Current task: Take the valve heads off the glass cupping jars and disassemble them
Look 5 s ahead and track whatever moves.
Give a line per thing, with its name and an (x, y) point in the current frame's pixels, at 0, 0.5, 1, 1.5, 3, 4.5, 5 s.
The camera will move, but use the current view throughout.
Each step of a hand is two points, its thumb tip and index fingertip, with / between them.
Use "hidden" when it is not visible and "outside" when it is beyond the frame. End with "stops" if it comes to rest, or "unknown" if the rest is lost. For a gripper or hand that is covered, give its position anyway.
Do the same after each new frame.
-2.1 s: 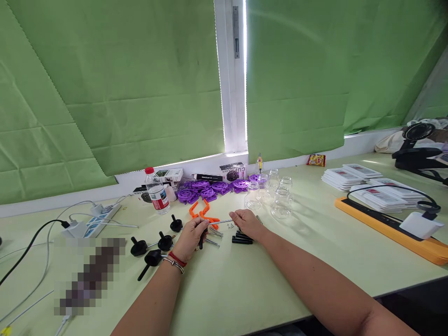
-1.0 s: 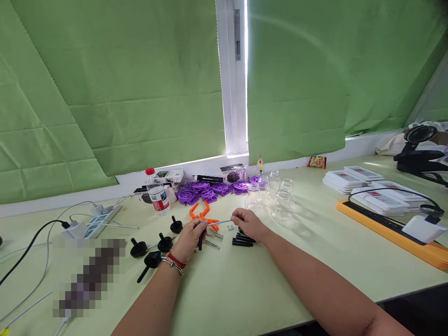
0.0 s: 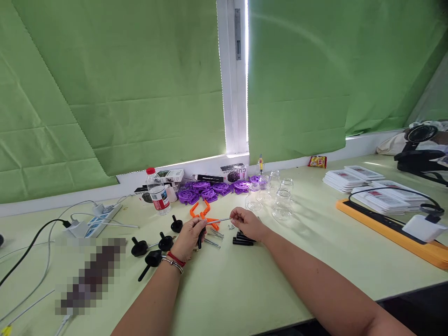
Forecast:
black knob with handle and metal rod: (202, 229) (202, 230) (202, 230) (202, 230) (203, 230) (132, 220) (149, 228)
left hand: (207, 219)/(206, 227) (208, 220)/(207, 228) (209, 219)/(207, 228) (210, 220)/(207, 229) (210, 220)/(208, 229) (143, 207)/(142, 212) (160, 219)/(153, 226)

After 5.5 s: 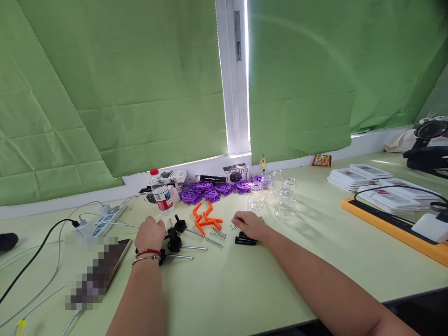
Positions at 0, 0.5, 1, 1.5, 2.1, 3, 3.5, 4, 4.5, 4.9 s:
black knob with handle and metal rod: (161, 230) (171, 232) stops
black L-shaped valve stem: (245, 243) (245, 243) (245, 243) (245, 243) (245, 243) (245, 245) (240, 243) (232, 249) (230, 254) (228, 248)
left hand: (161, 220)/(157, 223) (201, 222)/(204, 226) (198, 235)/(198, 240) (189, 233)/(191, 237) (203, 226)/(202, 232) (237, 248)/(241, 248) (234, 249)/(239, 250) (229, 237)/(232, 242) (237, 244)/(234, 246) (236, 246)/(233, 246)
right hand: (233, 220)/(236, 226) (235, 216)/(239, 223) (242, 209)/(247, 216) (243, 209)/(249, 217) (252, 218)/(252, 218) (253, 220)/(248, 220) (253, 222)/(248, 221) (253, 223)/(248, 222) (250, 217)/(246, 218) (253, 222)/(250, 222)

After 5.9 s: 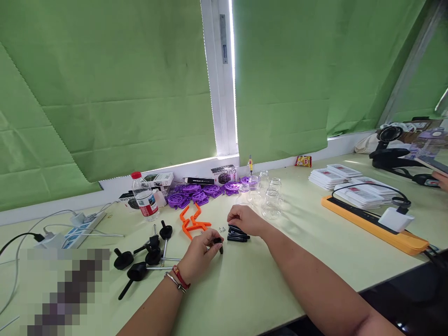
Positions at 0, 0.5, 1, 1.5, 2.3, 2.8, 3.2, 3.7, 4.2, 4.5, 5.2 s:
black L-shaped valve stem: (221, 245) (221, 246) (221, 246) (221, 246) (220, 246) (221, 246) (221, 247) (214, 243) (178, 243) (179, 246) (182, 253)
left hand: (222, 244)/(222, 241) (223, 243)/(221, 236) (222, 243)/(220, 235) (222, 243)/(224, 240) (222, 244)/(221, 234) (223, 245)/(224, 232) (223, 242)/(221, 238) (214, 238)/(215, 237) (175, 232)/(176, 235) (179, 239)/(180, 242) (181, 243)/(181, 246)
right hand: (231, 222)/(228, 224) (223, 237)/(219, 239) (229, 219)/(225, 220) (250, 222)/(250, 219) (226, 218)/(223, 213) (224, 237)/(220, 237) (222, 243)/(220, 245) (225, 228)/(223, 230) (233, 213)/(233, 218) (235, 214)/(236, 218) (237, 244)/(237, 238)

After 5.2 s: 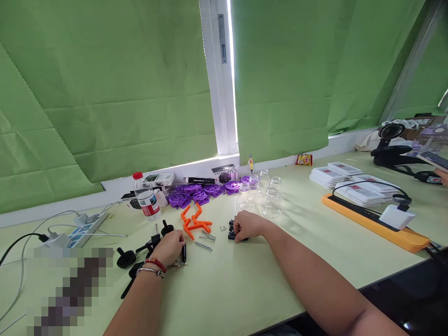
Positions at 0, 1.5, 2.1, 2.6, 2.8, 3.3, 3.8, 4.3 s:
black L-shaped valve stem: (237, 238) (223, 239) (222, 246) stops
left hand: (182, 242)/(182, 245) (220, 241)/(221, 243) (221, 241)/(222, 243) (221, 242)/(221, 245) (221, 243)/(221, 245) stops
right hand: (238, 242)/(238, 237) (231, 223)/(230, 226) (238, 219)/(235, 219) (238, 220)/(235, 222) (238, 220)/(236, 221) (223, 228)/(219, 229) (223, 229)/(218, 231) (249, 221)/(247, 218)

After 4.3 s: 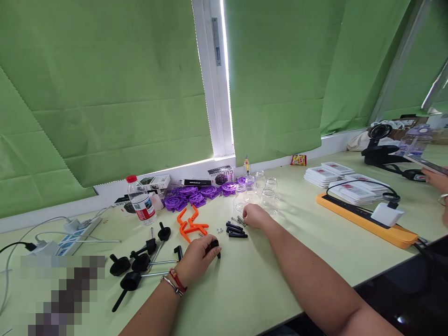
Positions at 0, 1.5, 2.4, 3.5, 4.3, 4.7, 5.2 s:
black L-shaped valve stem: (217, 249) (217, 252) (199, 242) (185, 253) (182, 248) stops
black L-shaped valve stem: (238, 235) hidden hidden (238, 235) (222, 246) (214, 249) (212, 248)
left hand: (221, 248)/(218, 250) (220, 247)/(216, 252) (201, 233)/(199, 231) (180, 242)/(182, 246) (220, 248)/(223, 246) (217, 245)/(219, 245) (219, 248)/(219, 246)
right hand: (246, 222)/(244, 219) (221, 241)/(215, 233) (223, 234)/(216, 230) (235, 232)/(238, 229) (225, 247)/(222, 245) (237, 219)/(233, 218) (235, 222)/(231, 223)

